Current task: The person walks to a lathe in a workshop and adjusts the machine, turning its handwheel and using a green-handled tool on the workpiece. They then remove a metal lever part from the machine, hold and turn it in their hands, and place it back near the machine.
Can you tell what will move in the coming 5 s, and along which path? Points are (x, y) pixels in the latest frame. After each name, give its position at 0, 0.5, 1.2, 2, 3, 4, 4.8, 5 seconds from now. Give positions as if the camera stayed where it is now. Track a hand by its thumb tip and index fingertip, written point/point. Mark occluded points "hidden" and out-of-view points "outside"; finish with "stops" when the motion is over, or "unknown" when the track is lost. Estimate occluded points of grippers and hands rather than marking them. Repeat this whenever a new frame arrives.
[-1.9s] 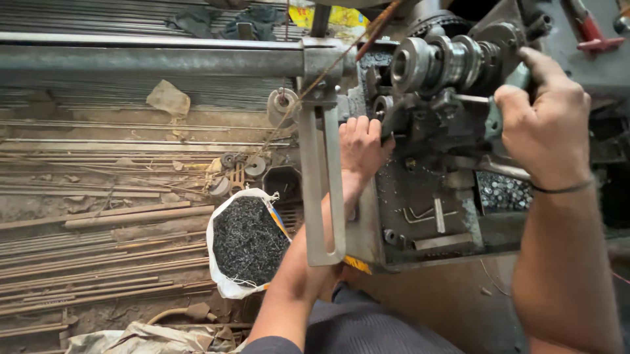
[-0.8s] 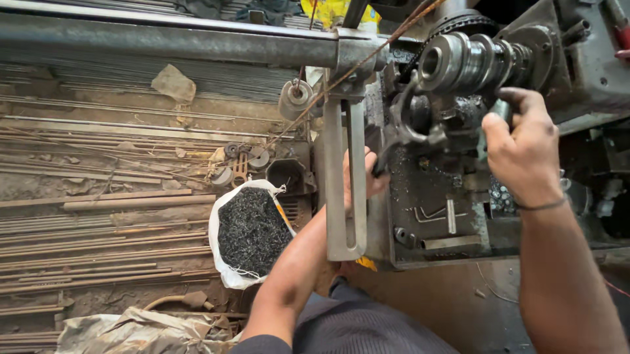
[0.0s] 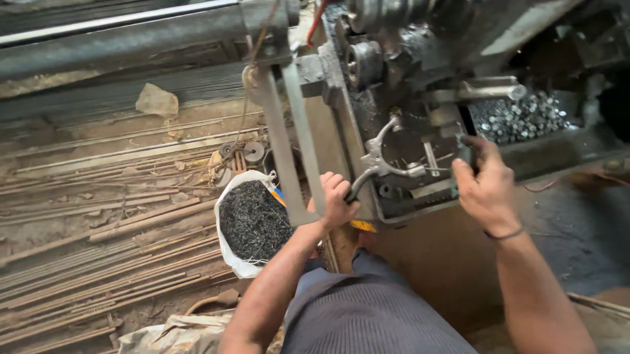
forked metal lever with rollers: (375, 162) (370, 166) (358, 191) (393, 214) (414, 229) (388, 212) (383, 189) (380, 183)
green-handled tool: (463, 162) (478, 192) (452, 172) stops
left hand: (353, 199)/(344, 196) (351, 205)/(342, 196) (345, 228)/(335, 220) (364, 234)/(348, 227) (365, 223)/(353, 224) (373, 237)/(358, 237) (369, 230)/(357, 237) (367, 222)/(364, 233)
right hand: (460, 159)/(469, 141) (479, 182)/(489, 163) (445, 191)/(450, 174) (436, 244)/(431, 210) (463, 252)/(457, 215) (487, 234)/(488, 203) (480, 232)/(483, 209) (479, 230)/(481, 207)

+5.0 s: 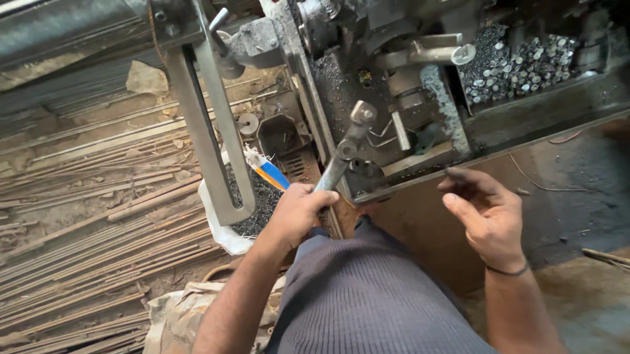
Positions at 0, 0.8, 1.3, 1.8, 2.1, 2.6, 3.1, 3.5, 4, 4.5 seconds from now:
forked metal lever with rollers: (345, 152) (324, 145) (333, 160) (338, 198) (339, 200) (337, 204) (327, 226) (326, 240) (349, 211) (332, 212)
small dark metal pin: (457, 175) (440, 179) (438, 182) hidden hidden hidden hidden hidden (432, 217) (481, 180)
left hand: (331, 196)/(332, 206) (312, 182)/(308, 194) (329, 211)/(325, 218) (322, 262)/(315, 259) (322, 271)/(314, 262) (317, 277)/(309, 263) (293, 299)/(298, 281) (289, 299)/(298, 293) (346, 263)/(359, 252) (338, 285)/(357, 262)
right hand: (450, 198)/(453, 173) (434, 190)/(434, 170) (428, 192)/(430, 170) (351, 175)/(345, 142) (354, 115)/(337, 76) (414, 149)/(407, 130) (409, 183)/(400, 144) (396, 198)/(403, 160) (427, 220)/(429, 204) (486, 195)/(483, 184)

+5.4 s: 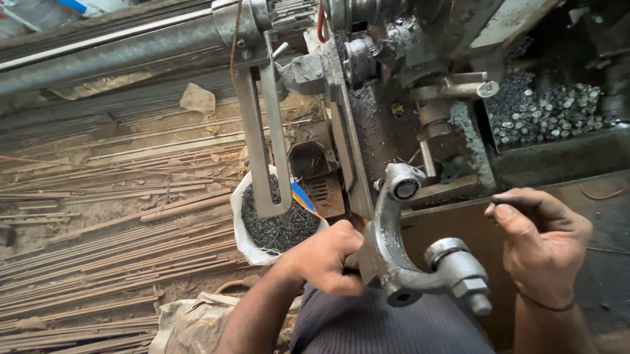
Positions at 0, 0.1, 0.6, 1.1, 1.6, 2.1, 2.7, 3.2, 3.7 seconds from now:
forked metal lever with rollers: (389, 265) (395, 265) (411, 264) (420, 241) (487, 179) (531, 134) (555, 111) (548, 115) (548, 115)
small dark metal pin: (506, 202) (512, 206) (513, 230) (527, 261) outside outside outside (588, 172) (469, 181)
left hand: (361, 284)/(365, 273) (363, 283)/(367, 274) (369, 279)/(378, 266) (385, 258)/(377, 242) (483, 207)/(466, 198) (534, 154)/(515, 150) (553, 143)/(543, 128) (426, 211)/(419, 198) (320, 207)/(313, 202)
right hand: (503, 208)/(502, 203) (510, 212)/(508, 208) (512, 236)/(510, 231) (539, 257)/(536, 253) outside outside outside (575, 174)/(576, 167) (456, 186)/(459, 175)

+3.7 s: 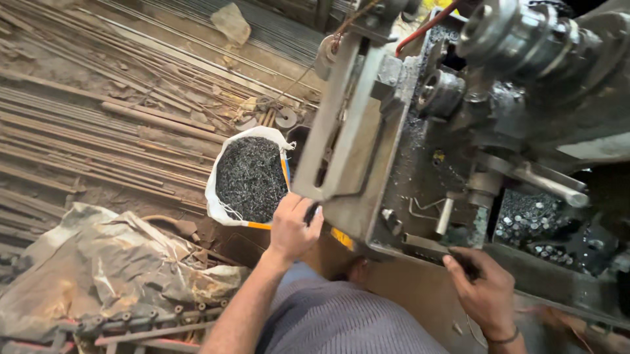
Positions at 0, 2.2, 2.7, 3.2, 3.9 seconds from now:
small dark metal pin: (463, 262) (389, 236) (406, 262) (469, 322) outside
right hand: (450, 259)/(457, 251) (378, 235)/(383, 225) (393, 258)/(401, 249) (456, 314)/(464, 308) outside

